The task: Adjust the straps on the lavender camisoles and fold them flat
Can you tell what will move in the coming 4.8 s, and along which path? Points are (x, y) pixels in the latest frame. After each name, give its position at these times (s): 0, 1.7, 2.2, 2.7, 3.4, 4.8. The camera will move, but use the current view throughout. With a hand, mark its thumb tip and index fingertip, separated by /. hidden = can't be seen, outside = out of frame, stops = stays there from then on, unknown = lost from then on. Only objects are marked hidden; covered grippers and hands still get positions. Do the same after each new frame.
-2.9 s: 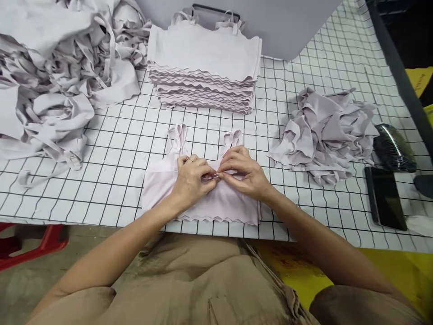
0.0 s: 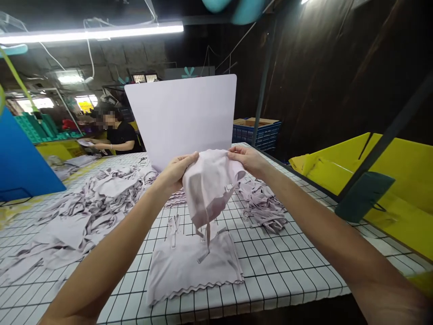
lavender camisole with scalloped hem: (210, 183) (188, 201) (206, 206) (208, 204) (184, 174) (196, 260)
right hand: (225, 153)/(228, 156) (226, 139)/(233, 146) (242, 163)/(243, 162) (233, 170)/(240, 169) (216, 167)/(214, 162) (171, 210)/(169, 215)

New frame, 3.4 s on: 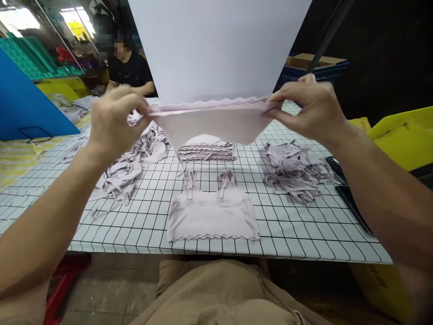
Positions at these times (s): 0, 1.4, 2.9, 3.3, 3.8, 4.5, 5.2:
lavender camisole with scalloped hem: (213, 122) (213, 215) (207, 218) (207, 217) (206, 217) (207, 215) (209, 212)
left hand: (153, 115)/(148, 115) (173, 177)/(176, 176) (184, 190)/(185, 188) (178, 191)/(181, 194) (182, 196)/(184, 195) (187, 203)/(184, 197) (203, 204)/(200, 199)
right hand: (262, 114)/(260, 107) (188, 165)/(186, 170) (184, 180)/(181, 185) (187, 175)/(185, 177) (189, 189)/(179, 182) (189, 190)/(189, 192) (196, 180)/(197, 183)

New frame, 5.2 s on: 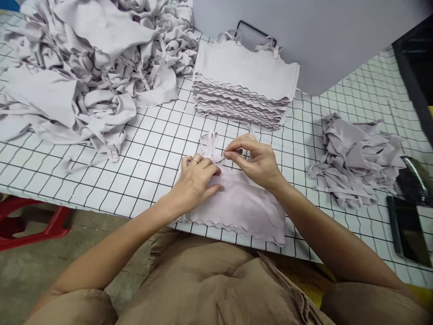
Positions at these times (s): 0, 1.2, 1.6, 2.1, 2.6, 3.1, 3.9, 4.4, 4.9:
lavender camisole with scalloped hem: (233, 202) (235, 201) (232, 201) (232, 201) (233, 202) (234, 200) (228, 199) (235, 202) (250, 212)
left hand: (222, 185)/(219, 177) (220, 182)/(217, 184) (221, 181)/(218, 183) (221, 181)/(218, 185) (221, 182)/(219, 188) (215, 182)/(211, 183) (249, 136)/(253, 138) (256, 134)/(258, 134) (284, 180)/(263, 179)
right hand: (225, 153)/(225, 158) (229, 174)/(229, 178) (223, 180)/(223, 182) (222, 181)/(223, 182) (226, 180)/(223, 187) (221, 140)/(221, 146) (266, 135)/(265, 141) (276, 134)/(270, 139) (286, 159)/(281, 161)

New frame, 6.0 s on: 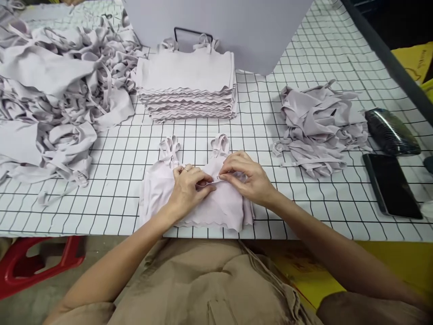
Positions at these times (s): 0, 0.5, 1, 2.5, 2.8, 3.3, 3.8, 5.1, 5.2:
left hand: (213, 185)/(211, 184) (215, 183)/(212, 186) (215, 182)/(211, 187) (215, 183)/(211, 188) (215, 183)/(212, 188) (217, 187)/(211, 187) (176, 194)/(181, 175) (155, 188)/(154, 189) (152, 185)/(153, 185)
right hand: (221, 174)/(221, 179) (214, 179)/(215, 184) (214, 178)/(215, 183) (214, 180)/(215, 185) (217, 179)/(217, 187) (213, 162)/(226, 162) (235, 149)/(244, 158) (243, 185)/(250, 193) (242, 186)/(250, 194)

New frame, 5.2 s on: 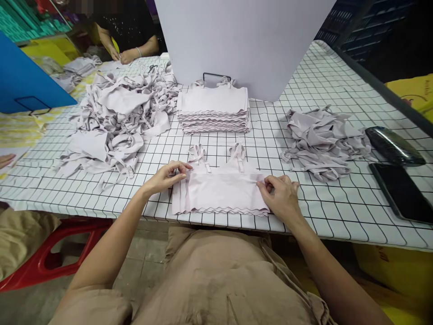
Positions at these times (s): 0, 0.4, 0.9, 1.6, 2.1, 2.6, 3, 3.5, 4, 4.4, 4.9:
lavender camisole with scalloped hem: hidden hidden hidden hidden (340, 124) outside hidden (369, 66) (281, 113) (258, 121) (279, 137)
left hand: (187, 175)/(187, 177) (187, 180)/(187, 176) (185, 179)/(200, 167) (206, 195)/(202, 174) (213, 170)/(215, 154) (243, 137)/(242, 134) (408, 53)/(389, 17) unknown
right hand: (258, 184)/(265, 191) (258, 184)/(265, 191) (255, 181)/(255, 176) (231, 208)/(235, 180) (347, 115)/(340, 114) unknown

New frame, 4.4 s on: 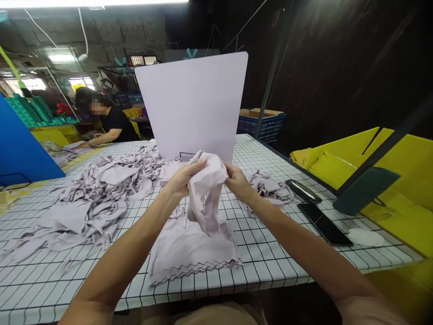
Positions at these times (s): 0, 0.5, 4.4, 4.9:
lavender camisole with scalloped hem: (206, 188) (222, 195) hidden hidden
left hand: (207, 158)/(208, 160) (219, 205)/(215, 193) unknown
right hand: (215, 179)/(212, 161) (208, 183)/(210, 186) (235, 228)/(235, 230) (232, 240)/(233, 243)

